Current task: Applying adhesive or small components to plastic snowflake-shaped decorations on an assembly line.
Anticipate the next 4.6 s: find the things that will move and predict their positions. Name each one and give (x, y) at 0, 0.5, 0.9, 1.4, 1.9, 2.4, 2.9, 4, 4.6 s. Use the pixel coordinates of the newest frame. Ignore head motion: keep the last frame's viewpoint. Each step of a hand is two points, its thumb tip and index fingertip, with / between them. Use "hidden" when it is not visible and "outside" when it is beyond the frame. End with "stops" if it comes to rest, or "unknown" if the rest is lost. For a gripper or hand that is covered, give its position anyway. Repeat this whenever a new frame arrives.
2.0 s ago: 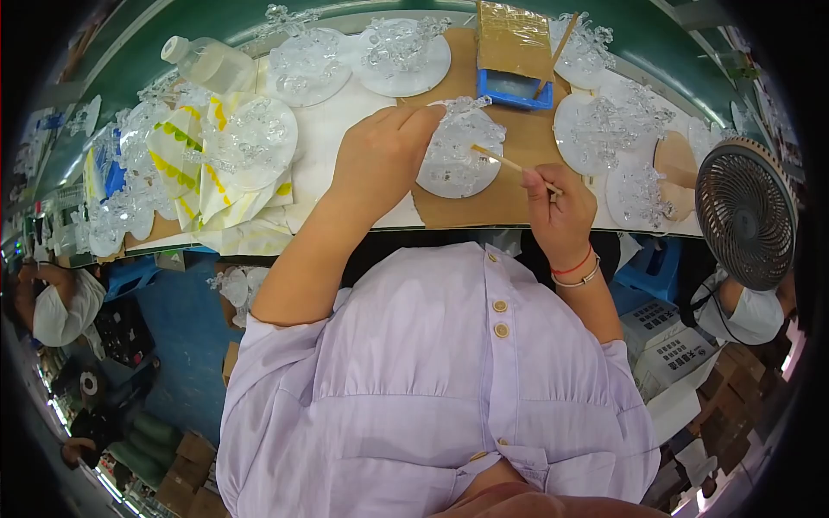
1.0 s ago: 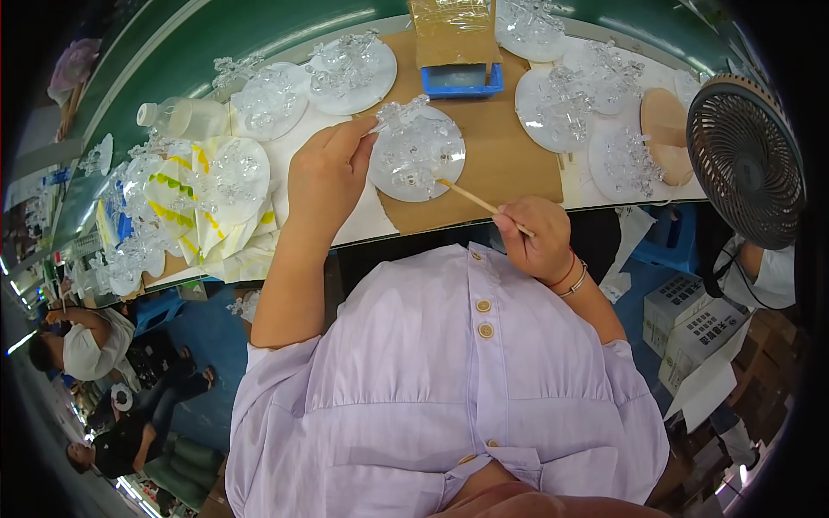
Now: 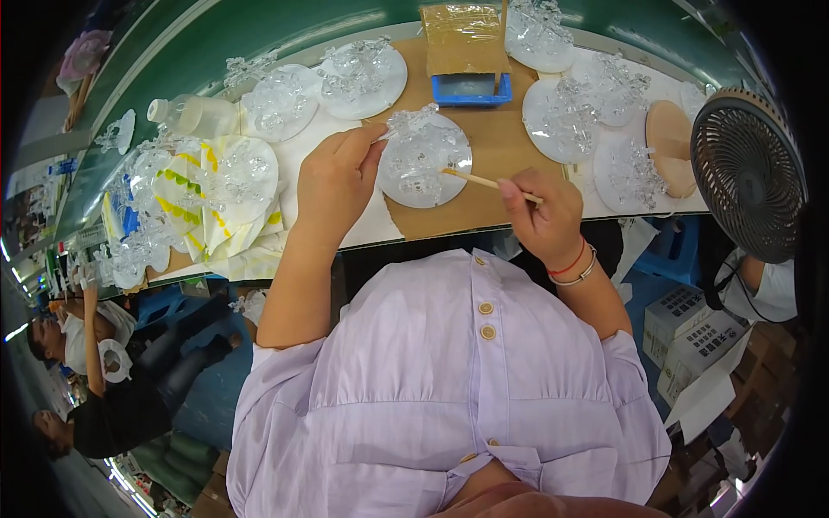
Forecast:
wooden-handled glue brush: (490, 184) (470, 153) (497, 138) (480, 131) (496, 139) (504, 158) (508, 160) (492, 207) (512, 192)
left hand: (382, 142)/(383, 128) (385, 142)/(385, 130) (406, 144)/(409, 128) (382, 144)/(384, 131) (381, 145)/(381, 131) (379, 146)/(377, 131) (376, 143)/(376, 129) (369, 144)/(369, 131) (377, 146)/(377, 131)
right hand: (502, 182)/(513, 186) (477, 157)/(491, 159) (509, 125)/(516, 132) (486, 113)/(499, 121) (506, 125)/(515, 136) (517, 162)/(520, 163) (526, 167)/(528, 165) (507, 215)/(508, 211) (526, 202)/(529, 200)

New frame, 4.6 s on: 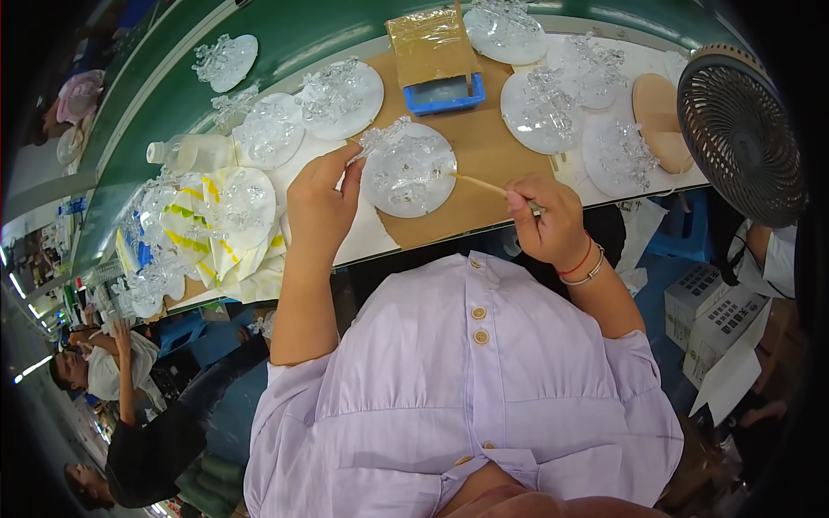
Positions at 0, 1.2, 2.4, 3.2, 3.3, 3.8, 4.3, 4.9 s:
wooden-handled glue brush: (495, 189) (557, 215) (466, 92) (493, 90) (510, 108) (503, 185) (483, 188) (499, 187)
clear plastic decoration on round white base: (407, 168) (435, 161) (435, 161) (411, 166) (411, 167) (410, 172) stops
clear plastic decoration on round white base: (229, 62) (294, 24) (313, 176) stops
left hand: (360, 162)/(357, 148) (289, 12)/(289, 4) (318, 204)/(320, 182) (367, 185)/(374, 165) (368, 181)/(371, 164) (368, 182)/(368, 160) (368, 186)/(368, 161) (373, 188)/(368, 160)
right hand: (510, 197)/(512, 195) (606, 261)/(602, 243) (461, 87)/(478, 81) (505, 84)/(523, 83) (532, 106)/(546, 101) (516, 187)/(526, 187) (492, 187)/(504, 187) (508, 188)/(517, 188)

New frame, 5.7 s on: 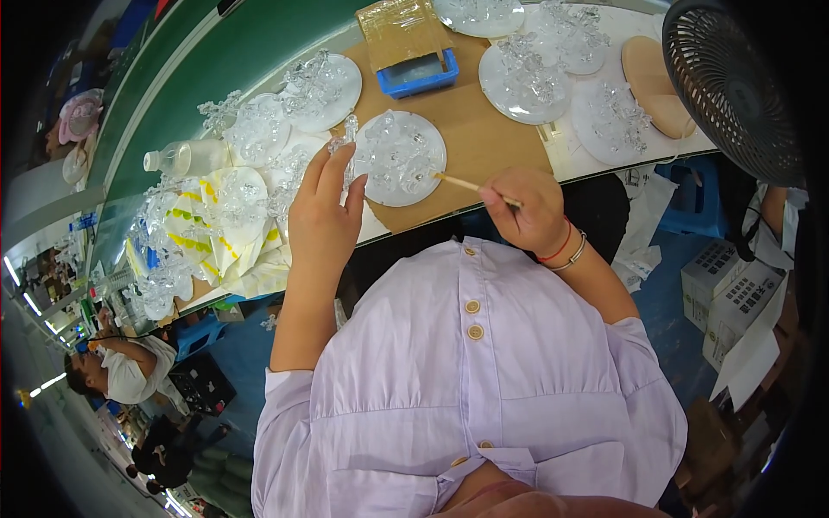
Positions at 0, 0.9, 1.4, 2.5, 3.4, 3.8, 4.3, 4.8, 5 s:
wooden-handled glue brush: (475, 188) (470, 202) (525, 170) (503, 181) (500, 185) (496, 186) (513, 161) (484, 178) (474, 192)
clear plastic decoration on round white base: (398, 158) (396, 161) (417, 168) (418, 168) (415, 170) (415, 170) (406, 165) stops
left hand: (362, 176)/(351, 147) (340, 171)/(352, 149) (400, 208)/(391, 196) (399, 209)/(393, 196) (400, 207)/(395, 196) (401, 208)/(395, 200) (408, 197)/(395, 191) (401, 199)/(376, 169) (393, 201)/(373, 172)
right hand: (483, 188)/(493, 188) (479, 203)/(490, 203) (551, 170)/(556, 166) (513, 178)/(522, 178) (509, 187)/(520, 185) (509, 188)/(516, 187) (537, 170)/(540, 167) (495, 186)/(499, 181) (487, 200)/(491, 196)

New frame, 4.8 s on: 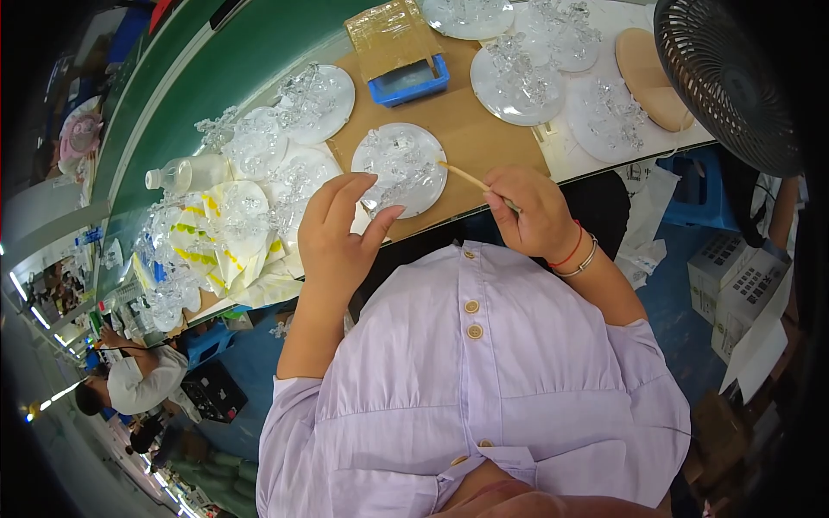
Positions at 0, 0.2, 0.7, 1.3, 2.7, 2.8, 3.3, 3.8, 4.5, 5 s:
wooden-handled glue brush: (479, 184) (470, 198) (477, 189) hidden (514, 126) (519, 153) (478, 155) (473, 154) (476, 186) (461, 196)
left hand: (398, 208)/(371, 180) (390, 210)/(369, 183) (383, 219)/(373, 191) (378, 220)/(380, 193) (404, 209)/(393, 186) (407, 212)/(393, 186) unknown

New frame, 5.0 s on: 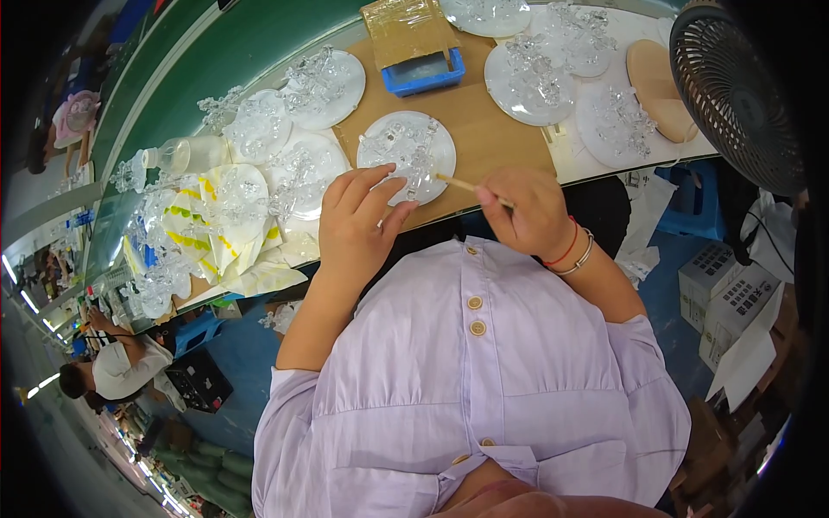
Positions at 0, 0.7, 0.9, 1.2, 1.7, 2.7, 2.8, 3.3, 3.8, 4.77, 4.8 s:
wooden-handled glue brush: (471, 189) (485, 155) (483, 188) (484, 177) (455, 205) (491, 196) (491, 191) (498, 185) (504, 180) (517, 199) (516, 201)
clear plastic decoration on round white base: (407, 157) (408, 156) (407, 158) (410, 159) (411, 158) (416, 159) (421, 158) (424, 159) (429, 155) (453, 155) (454, 155)
left hand: (407, 205)/(402, 182) (411, 206)/(402, 183) (412, 204)/(401, 183) (416, 205)/(407, 181) (393, 193)/(398, 174) (408, 185)/(406, 173) (417, 185)/(414, 174) (419, 195)/(421, 171) (431, 186)/(433, 177) (456, 179)/(471, 164) (457, 178)/(472, 164)
right hand: (482, 187)/(491, 185) (492, 155)/(501, 153) (496, 185)/(503, 183) (498, 177)/(505, 178) (464, 226)/(473, 220) (503, 197)/(509, 198) (497, 204)/(508, 199) unknown

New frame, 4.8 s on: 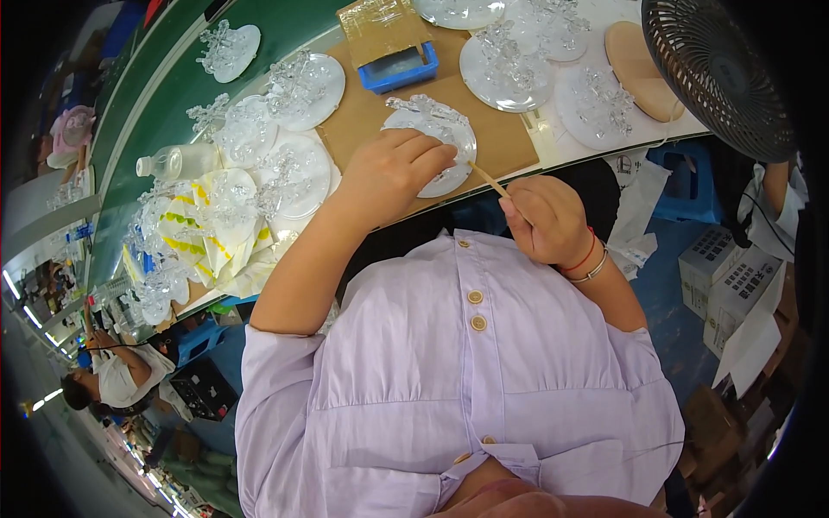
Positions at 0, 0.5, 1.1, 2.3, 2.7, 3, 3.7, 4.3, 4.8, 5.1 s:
wooden-handled glue brush: (495, 185) (532, 171) (596, 154) (593, 128) (599, 138) (569, 154) (574, 240) (601, 261) (538, 151) (492, 105)
clear plastic decoration on round white base: (433, 145) (433, 146) (216, 18) outside (333, 150) (371, 165) (363, 176) stops
left hand: (437, 167)/(449, 152) (425, 126)/(430, 103) (131, 36)/(124, 33) outside (292, 67)/(277, 37) (352, 128)/(345, 107) outside (576, 512)/(574, 509) outside outside
right hand: (506, 199)/(514, 197) (552, 174)/(555, 175) (647, 254)/(654, 216) (621, 238)/(629, 209) (638, 259)/(641, 215) (618, 264)/(618, 214) (595, 309)/(590, 270) (617, 344)/(626, 312) (586, 240)/(585, 194) (544, 177)/(537, 140)

